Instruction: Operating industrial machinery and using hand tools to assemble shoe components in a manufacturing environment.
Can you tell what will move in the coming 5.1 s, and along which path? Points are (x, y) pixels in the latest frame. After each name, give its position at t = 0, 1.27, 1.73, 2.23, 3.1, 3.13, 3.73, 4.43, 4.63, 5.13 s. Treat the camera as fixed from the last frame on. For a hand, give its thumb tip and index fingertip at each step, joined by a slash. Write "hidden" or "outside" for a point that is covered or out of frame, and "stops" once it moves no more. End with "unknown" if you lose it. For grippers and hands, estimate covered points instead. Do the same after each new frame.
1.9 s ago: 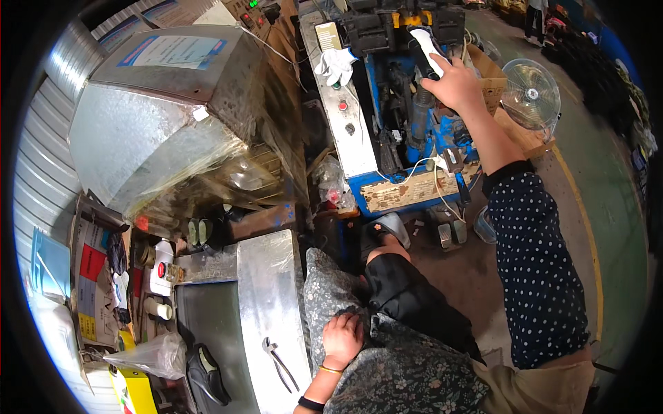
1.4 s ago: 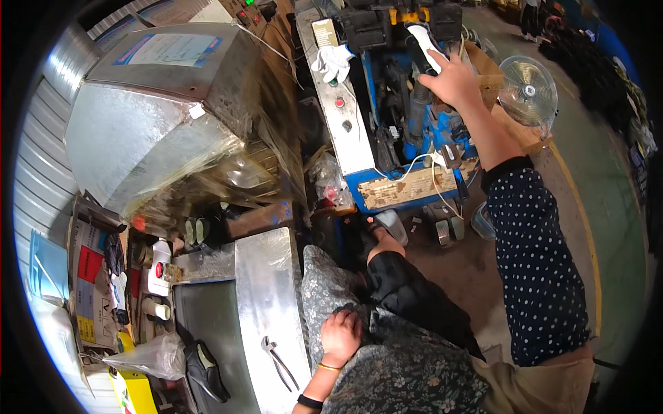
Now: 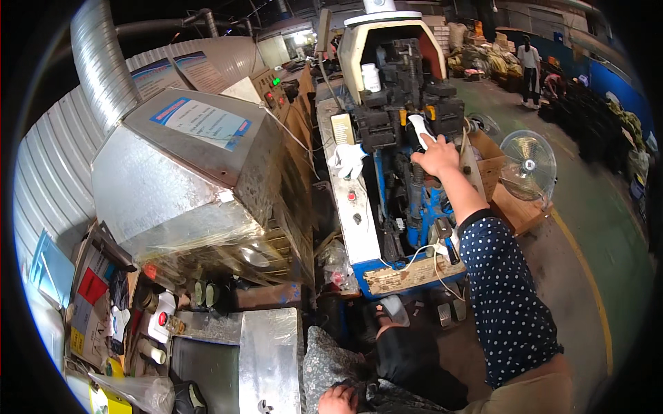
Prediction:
black shoe with white insole on a green last: (420, 132) (435, 139) (435, 139) (435, 139) (435, 139) (435, 139) (435, 139) (435, 139) (435, 139) (436, 152)
black shoe with white insole on a green last: (190, 398) (206, 409) outside outside (323, 411) (322, 410) (325, 400) (307, 393) (288, 391) (286, 394)
left hand: (355, 396)/(351, 389) outside/(253, 407) (299, 370)/(316, 370) (334, 385)/(304, 366) (328, 387)/(314, 377) (329, 386)/(315, 376) (286, 379)/(300, 366) (328, 411)/(300, 395) (308, 408)/(298, 393) outside
right hand: (417, 157)/(425, 136) (332, 353)/(319, 335) (310, 401)/(308, 389) (315, 387)/(303, 374) (347, 389)/(357, 392) (347, 390)/(355, 390) (340, 388)/(343, 377) (327, 390)/(329, 371) (305, 382)/(306, 368) (442, 181)/(449, 150)

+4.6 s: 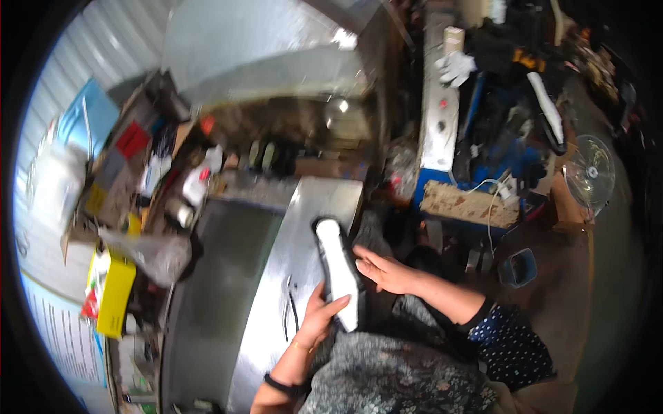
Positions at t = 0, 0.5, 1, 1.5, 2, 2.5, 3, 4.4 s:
black shoe with white insole on a green last: (546, 112) (547, 98) (423, 211) (425, 317) (338, 154) stops
black shoe with white insole on a green last: (338, 271) (323, 278) (322, 283) (322, 283) (323, 280) (469, 163) (552, 87) hidden
left hand: (348, 298)/(338, 279) (338, 329)/(338, 310) (361, 260)/(368, 244) (372, 302)/(353, 278) (323, 280)/(303, 267) (386, 304)/(388, 284) (374, 308)/(376, 300) outside
right hand: (357, 266)/(357, 253) (543, 125)/(556, 104) (431, 279)/(465, 220) (460, 304)/(448, 288) (349, 197)/(354, 187) (479, 212)/(487, 167) (545, 124)/(549, 96) (474, 190)/(475, 179)

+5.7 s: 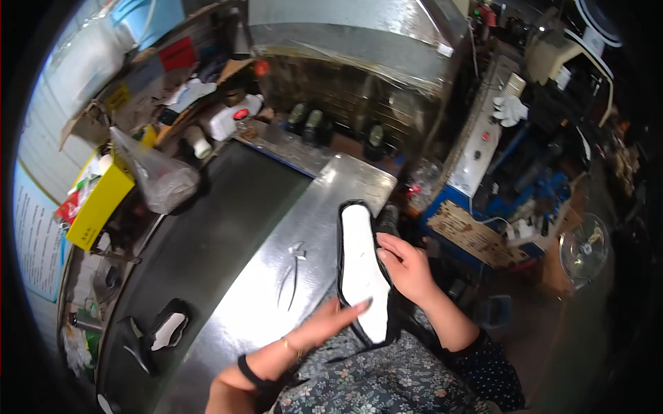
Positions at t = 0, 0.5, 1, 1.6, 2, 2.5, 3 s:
black shoe with white insole on a green last: (364, 271) (380, 277) (380, 291) (385, 290) (380, 290) (385, 286) (366, 276)
left hand: (366, 302)/(365, 291) (382, 270)/(359, 238) (368, 225)/(377, 231) (380, 248)/(375, 235) (387, 251)/(383, 234) (381, 242)/(383, 228) (362, 249)/(353, 258)
right hand: (374, 257)/(377, 235) (398, 266)/(399, 254) (373, 242)/(374, 233) (390, 274)/(391, 264) (394, 272)/(386, 282) (389, 286)/(393, 273) (377, 273)/(388, 263)

